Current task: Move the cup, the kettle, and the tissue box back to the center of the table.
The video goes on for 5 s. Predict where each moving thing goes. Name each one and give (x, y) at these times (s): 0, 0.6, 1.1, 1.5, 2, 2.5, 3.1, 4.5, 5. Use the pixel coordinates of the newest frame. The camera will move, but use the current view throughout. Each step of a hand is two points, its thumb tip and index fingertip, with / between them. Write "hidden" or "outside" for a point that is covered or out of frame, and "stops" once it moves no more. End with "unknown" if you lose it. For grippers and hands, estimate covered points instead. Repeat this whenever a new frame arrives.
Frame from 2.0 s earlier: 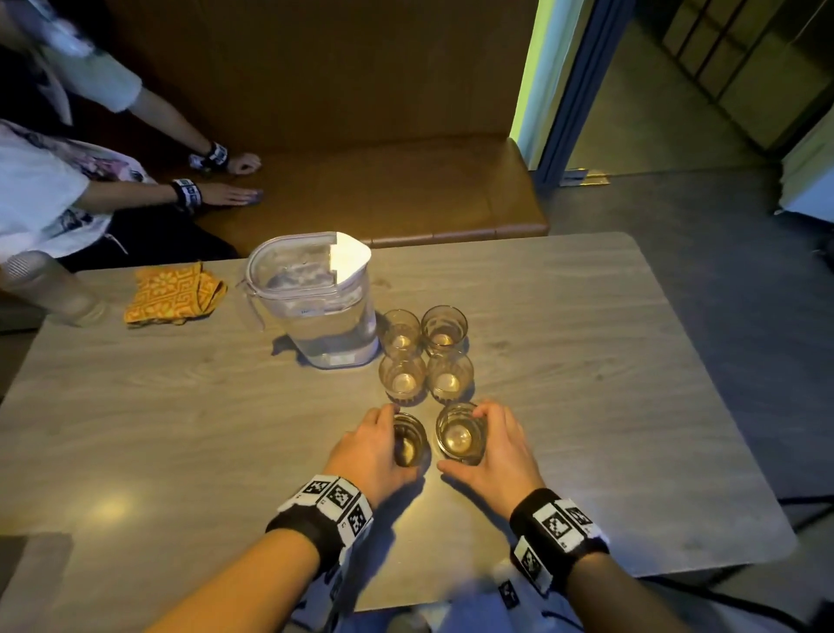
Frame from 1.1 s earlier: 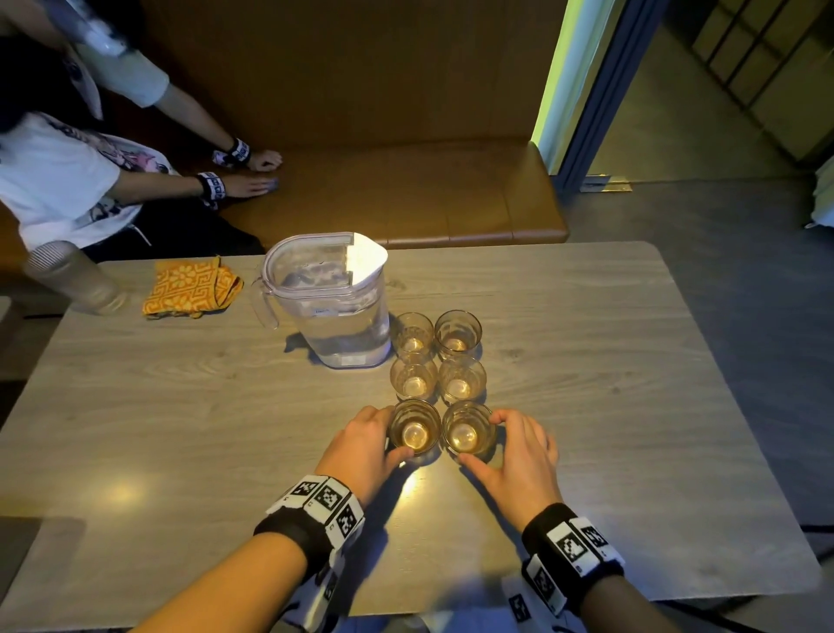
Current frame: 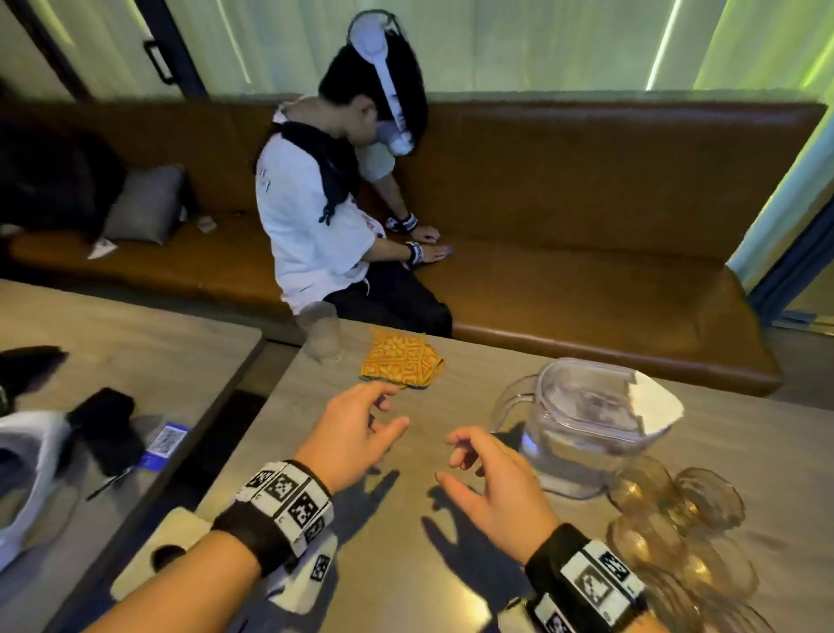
tall ribbed glass: (321, 332) (325, 330) (338, 323) (425, 382) (805, 603) outside (757, 529) (771, 533) (784, 541)
left hand: (409, 422)/(404, 396) (293, 345)/(296, 316) (298, 310)/(313, 310) (385, 365)/(423, 387) (754, 589)/(789, 632) (823, 535)/outside (786, 546)/(781, 507) outside (450, 562)/(454, 542)
right hand: (442, 481)/(446, 452) (310, 341)/(347, 302) (308, 332)/(344, 297) (382, 397)/(424, 334) outside outside (783, 566)/(802, 495) (805, 576)/outside (471, 546)/(476, 489)

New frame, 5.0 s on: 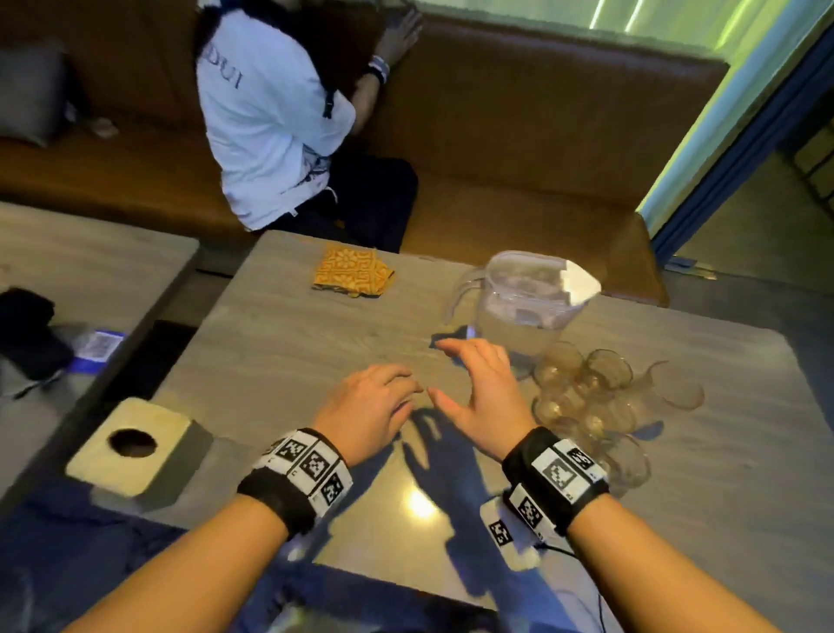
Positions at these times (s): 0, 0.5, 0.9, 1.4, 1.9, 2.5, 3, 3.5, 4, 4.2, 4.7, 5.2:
tissue box with wooden lid: (134, 449) (180, 445) (199, 423) (385, 390) (520, 405) (516, 410) (494, 418) (497, 419) (508, 407) (509, 398) (511, 398) (529, 389)
left hand: (416, 409)/(416, 401) (133, 433)/(113, 390) (142, 412)/(137, 396) (337, 370)/(324, 352) (518, 382)/(493, 369) (532, 359)/(532, 377) (499, 378)/(495, 384) (492, 405)/(476, 376) (485, 423)/(485, 404) (484, 417)/(485, 398) (481, 418)/(483, 400) (516, 403)/(517, 370)
right hand: (434, 393)/(439, 351) (169, 441)/(210, 417) (160, 428)/(198, 405) (372, 385)/(402, 365) (532, 374)/(553, 319) (561, 354)/(542, 367) (506, 459)/(520, 383) (508, 462)/(524, 390) (531, 455)/(540, 407) (532, 441)/(540, 398) (541, 445)/(563, 403) (556, 390)/(572, 356)

